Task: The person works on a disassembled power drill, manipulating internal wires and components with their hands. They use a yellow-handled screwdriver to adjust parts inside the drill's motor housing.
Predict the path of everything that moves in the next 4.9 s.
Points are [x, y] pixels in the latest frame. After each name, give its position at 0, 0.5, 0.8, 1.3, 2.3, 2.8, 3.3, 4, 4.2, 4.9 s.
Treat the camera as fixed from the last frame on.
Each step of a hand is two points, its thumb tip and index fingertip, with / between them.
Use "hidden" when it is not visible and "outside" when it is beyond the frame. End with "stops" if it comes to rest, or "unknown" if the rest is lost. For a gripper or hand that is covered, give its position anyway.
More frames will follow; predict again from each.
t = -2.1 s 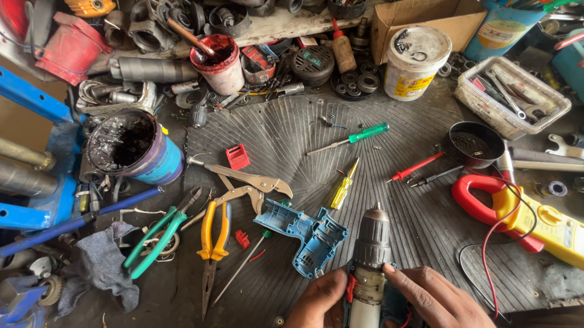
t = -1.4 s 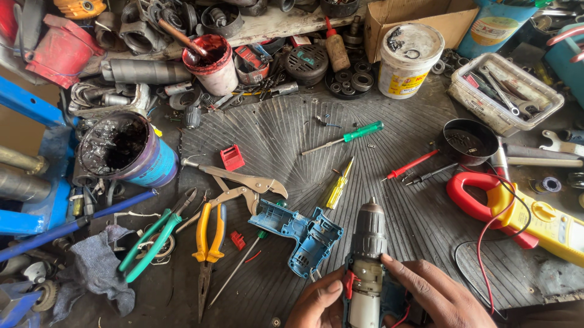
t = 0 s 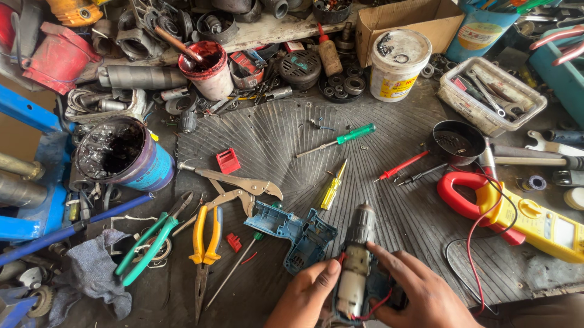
blue drill casing half: [296, 231] [293, 228] [274, 211] stops
left hand: [336, 260]/[353, 269] [331, 298]/[319, 257] [304, 265]/[301, 230] [360, 327]/[345, 288] [311, 274]/[328, 269] [326, 310]/[324, 258] [323, 308]/[319, 256] [298, 269]/[293, 251] [304, 283]/[303, 260] [330, 289]/[320, 256]
right hand: [381, 312]/[370, 243] [382, 313]/[384, 239] [373, 301]/[365, 266] [368, 309]/[360, 293] [389, 259]/[389, 247] [374, 303]/[371, 249] [355, 313]/[357, 290] [380, 284]/[365, 239] [398, 267]/[382, 251] [384, 303]/[369, 272]

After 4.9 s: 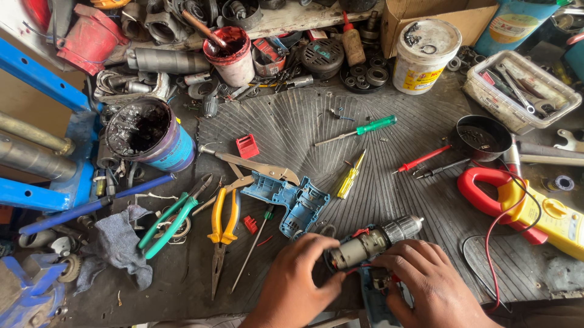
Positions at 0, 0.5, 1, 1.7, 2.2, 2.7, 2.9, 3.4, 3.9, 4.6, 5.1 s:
opened cordless drill with exposed motor: [369, 244] [372, 249] [372, 232] [366, 215] [360, 197] [359, 197] [359, 196] [358, 197] [365, 209] stops
left hand: [341, 277]/[333, 244] [346, 292]/[343, 262] [356, 281]/[349, 244] [350, 253]/[341, 219] [336, 196]/[331, 189] [346, 169]/[341, 165] [336, 183]/[338, 169] [338, 242]/[330, 230] [345, 257]/[341, 246] [353, 254]/[354, 244] [362, 256]/[360, 247]
right hand: [394, 295]/[381, 263] [388, 296]/[390, 266] [382, 270]/[382, 256] [370, 247]/[371, 233] [368, 226]/[365, 213] [362, 228]/[365, 215] [359, 227]/[362, 213] [361, 236]/[363, 218] [382, 252]/[376, 238] [380, 247]/[375, 230] [384, 243]/[378, 224]

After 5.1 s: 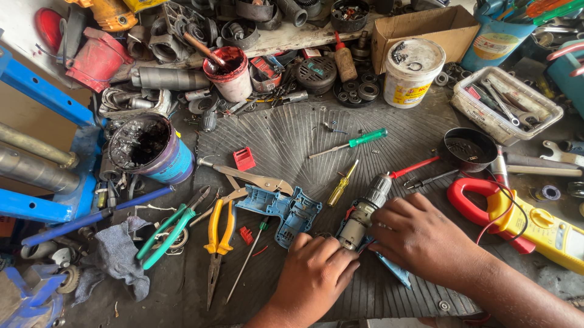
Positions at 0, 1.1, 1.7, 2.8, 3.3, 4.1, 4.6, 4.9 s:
yellow-handled screwdriver: [342, 185] [342, 185] [342, 185] [342, 185] [342, 185] [309, 229] [329, 243] [333, 252]
left hand: [356, 266]/[354, 257] [355, 266]/[348, 264] [342, 252]/[342, 240] [345, 265]/[348, 259] [333, 219]/[331, 205] [313, 235]/[305, 211] [336, 256]/[319, 219] [338, 264]/[332, 245]
right hand: [377, 253]/[372, 234] [371, 266]/[381, 258] [369, 259]/[370, 247] [369, 257]/[373, 245] [365, 249]/[368, 237] [363, 255]/[365, 240] stops

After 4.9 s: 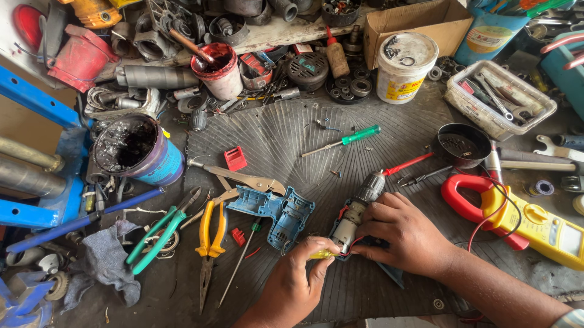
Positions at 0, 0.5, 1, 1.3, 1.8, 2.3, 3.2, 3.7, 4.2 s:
yellow-handled screwdriver: [326, 254] [326, 254] [323, 254] [328, 259] [327, 264] [329, 261] [327, 268] [325, 266] [333, 287]
left hand: [332, 263]/[326, 245] [335, 259]/[324, 246] [335, 259]/[323, 246] [339, 264]/[323, 252] [341, 265]/[322, 256] [342, 267]/[325, 254] [336, 272]/[330, 259] [336, 270]/[321, 256] [337, 281]/[336, 273]

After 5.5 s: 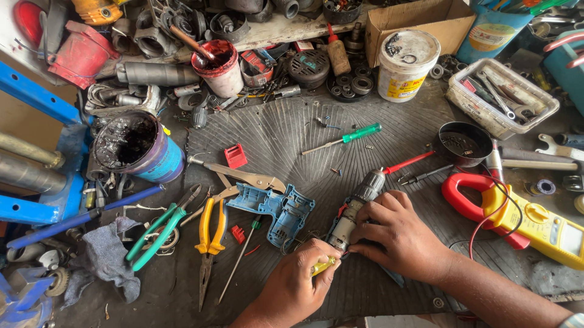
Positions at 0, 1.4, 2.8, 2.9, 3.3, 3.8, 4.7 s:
yellow-handled screwdriver: [327, 263] [325, 260] [325, 255] [327, 265] [320, 258] [320, 260] [323, 250]
left hand: [339, 265]/[325, 252] [336, 264]/[325, 248] [333, 261]/[322, 243] [340, 269]/[330, 253] [333, 262]/[315, 250] [331, 264]/[315, 252] [339, 256]/[316, 231]
right hand: [357, 253]/[358, 239] [364, 263]/[356, 254] [365, 263]/[353, 253] [364, 262]/[354, 252] [364, 260]/[356, 250] [367, 264]/[356, 256] [364, 265]/[354, 255]

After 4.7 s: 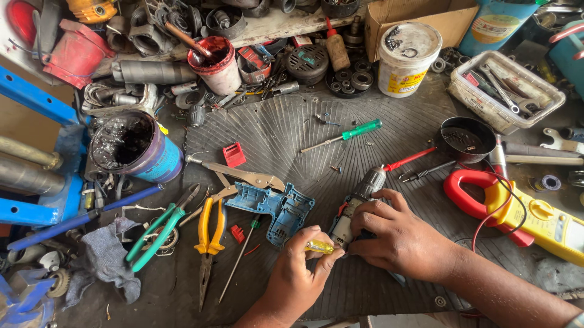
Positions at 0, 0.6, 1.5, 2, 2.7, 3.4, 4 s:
yellow-handled screwdriver: [324, 248] [330, 250] [337, 265] [329, 253] stops
left hand: [340, 254]/[317, 229] [346, 257]/[329, 238] [353, 261]/[339, 248] [346, 253]/[324, 245] [350, 254]/[326, 247] [350, 254]/[332, 247] [351, 255]/[331, 245]
right hand: [365, 263]/[355, 253] [364, 259]/[358, 251] [365, 259]/[362, 249] [369, 258]/[362, 249] [380, 248]/[361, 234] [376, 248]/[360, 235] [371, 245]/[370, 235]

